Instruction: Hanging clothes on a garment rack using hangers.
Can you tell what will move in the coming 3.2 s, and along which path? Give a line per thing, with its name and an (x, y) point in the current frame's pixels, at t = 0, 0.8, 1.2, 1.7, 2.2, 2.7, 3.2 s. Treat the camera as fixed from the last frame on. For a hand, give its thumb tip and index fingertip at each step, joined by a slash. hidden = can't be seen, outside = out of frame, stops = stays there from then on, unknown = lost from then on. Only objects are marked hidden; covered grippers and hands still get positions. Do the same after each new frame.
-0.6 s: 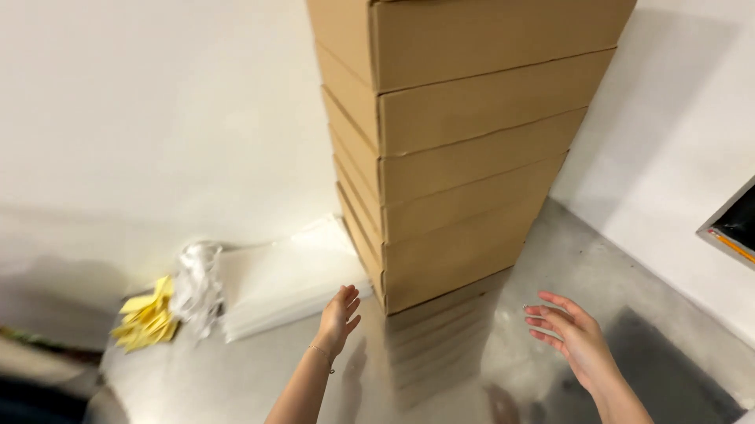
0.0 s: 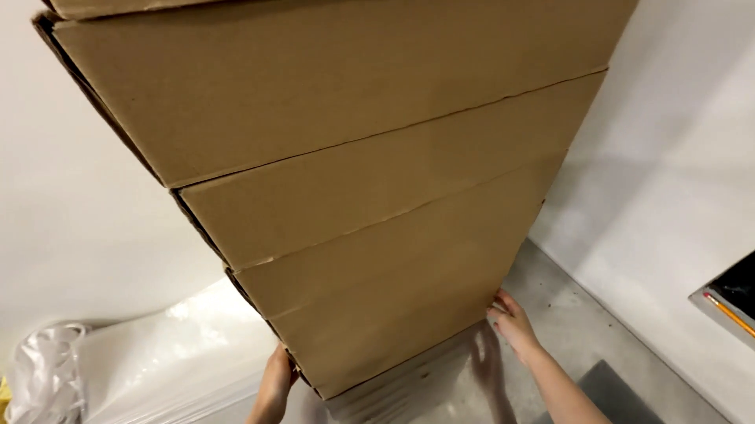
stack of brown cardboard boxes: (383, 194) (476, 179) (502, 174) (482, 164) (482, 164) (482, 164) hidden
left hand: (292, 342)/(305, 345) (390, 292)/(401, 286) (408, 290)/(405, 288) outside/(290, 394) outside outside unknown
right hand: (491, 309)/(492, 287) (531, 296)/(540, 283) (544, 299)/(536, 286) (526, 351)/(510, 333) outside outside outside

